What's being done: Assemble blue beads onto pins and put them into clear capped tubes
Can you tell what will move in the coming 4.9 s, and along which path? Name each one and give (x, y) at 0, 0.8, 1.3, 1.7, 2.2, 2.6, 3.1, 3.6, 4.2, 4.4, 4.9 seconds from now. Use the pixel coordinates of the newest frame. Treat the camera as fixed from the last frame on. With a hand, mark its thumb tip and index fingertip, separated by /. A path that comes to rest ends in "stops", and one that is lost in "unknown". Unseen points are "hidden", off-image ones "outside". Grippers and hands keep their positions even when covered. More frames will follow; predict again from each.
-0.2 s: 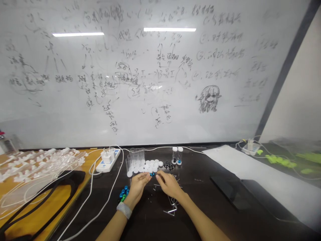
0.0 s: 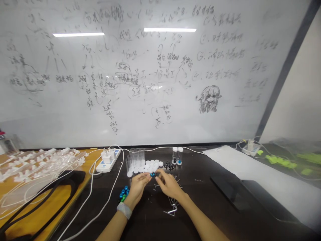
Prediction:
blue bead on a pin: (153, 175) (153, 175) (153, 175) (153, 175) (153, 175) (152, 175) (153, 175) (153, 175) (157, 180) stops
small silver hex key: (157, 174) (157, 174) (157, 174) (157, 174) (157, 173) (157, 174) (157, 175) (158, 180) (159, 186) stops
left hand: (151, 175)/(149, 174) (151, 175)/(149, 174) (150, 175)/(149, 174) (151, 175)/(149, 174) (150, 175)/(149, 174) (150, 175)/(149, 174) (151, 175)/(150, 174) (153, 178)/(152, 174) (149, 172)/(145, 174) (134, 166)/(127, 164) (136, 167)/(132, 165)
right hand: (157, 177)/(155, 173) (157, 177)/(155, 174) (157, 177)/(156, 179) (157, 176)/(155, 176) (157, 176)/(155, 173) (157, 177)/(155, 173) (157, 177)/(155, 177) (155, 178)/(155, 181) (159, 172)/(158, 175) (159, 171)/(158, 175) (159, 170)/(160, 173)

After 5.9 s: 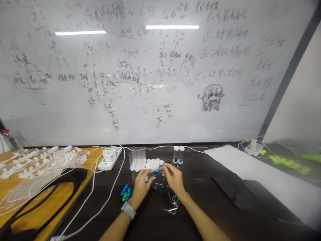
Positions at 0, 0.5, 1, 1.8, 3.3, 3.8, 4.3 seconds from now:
blue bead on a pin: (157, 171) (150, 175) (149, 178) (151, 181) (152, 179) (152, 179) hidden
right hand: (164, 167)/(162, 166) (160, 171)/(157, 172) (159, 173)/(154, 175) (166, 169)/(165, 170) (162, 168)/(159, 167) (163, 169)/(159, 168) (159, 174)/(156, 168)

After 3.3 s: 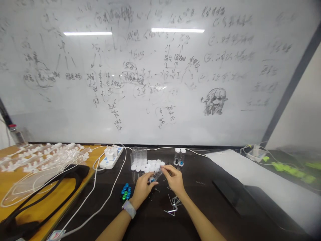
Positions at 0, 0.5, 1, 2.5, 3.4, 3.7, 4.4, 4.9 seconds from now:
blue bead on a pin: (152, 179) (153, 179) hidden hidden hidden hidden (193, 162) hidden
clear plastic tube: (156, 176) (157, 176) (152, 175) (153, 173) (152, 174) (154, 174) (192, 158) (188, 159)
white tube cap: hidden hidden (157, 170) (155, 165) (153, 167) (155, 168) (191, 152) (188, 152)
left hand: (157, 182)/(156, 174) (157, 182)/(156, 174) (155, 178)/(152, 173) (157, 179)/(155, 171) (155, 179)/(155, 171) (153, 178)/(155, 171) (158, 179)/(155, 173) (157, 180)/(157, 180)
right hand: (163, 169)/(160, 167) (164, 170)/(160, 168) (159, 175)/(156, 169) (157, 166)/(152, 161) (156, 168)/(151, 162) (154, 173)/(152, 163) (187, 158)/(192, 153) (186, 159)/(192, 154)

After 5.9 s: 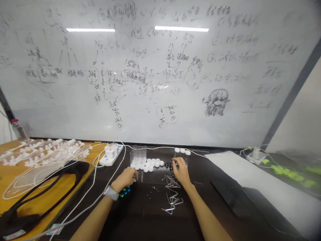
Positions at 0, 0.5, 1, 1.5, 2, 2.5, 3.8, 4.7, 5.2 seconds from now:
blue bead: hidden (149, 179) (151, 176) (154, 177) (156, 176) (155, 175) (152, 174) stops
thin metal pin: hidden hidden (163, 179) (158, 169) (156, 171) (155, 170) stops
left hand: (134, 181)/(137, 178) (152, 182)/(151, 176) (152, 178)/(153, 174) (157, 180)/(155, 176) (158, 179)/(157, 174) (157, 178)/(156, 174) (154, 177)/(152, 173) stops
right hand: (174, 162)/(172, 160) (167, 174)/(167, 175) (164, 178)/(167, 182) (159, 168)/(158, 168) (158, 168)/(157, 168) (155, 170)/(156, 170) (159, 188)/(157, 189) (157, 188)/(155, 190) (156, 189)/(154, 191)

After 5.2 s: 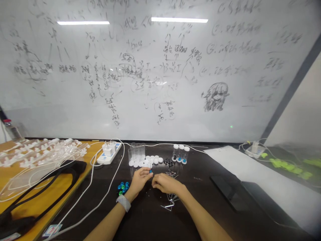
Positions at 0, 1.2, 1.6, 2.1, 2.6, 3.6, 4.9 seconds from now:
right hand: (155, 186)/(153, 188) (154, 172)/(153, 168) (153, 171)/(151, 174) stops

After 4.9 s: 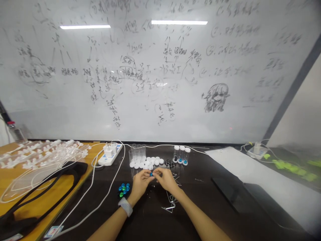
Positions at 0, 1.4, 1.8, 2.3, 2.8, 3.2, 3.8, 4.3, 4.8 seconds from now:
small silver hex key: hidden hidden (169, 197) (157, 175) (156, 174) (156, 175) (156, 175) (156, 177) (156, 186)
right hand: (153, 173)/(152, 175) (155, 171)/(153, 174) (169, 196)/(169, 193) (160, 178)/(158, 178) (156, 174)/(155, 175) (156, 174)/(155, 175) (156, 175)/(155, 176) (156, 175)/(154, 176) (156, 177)/(153, 179)

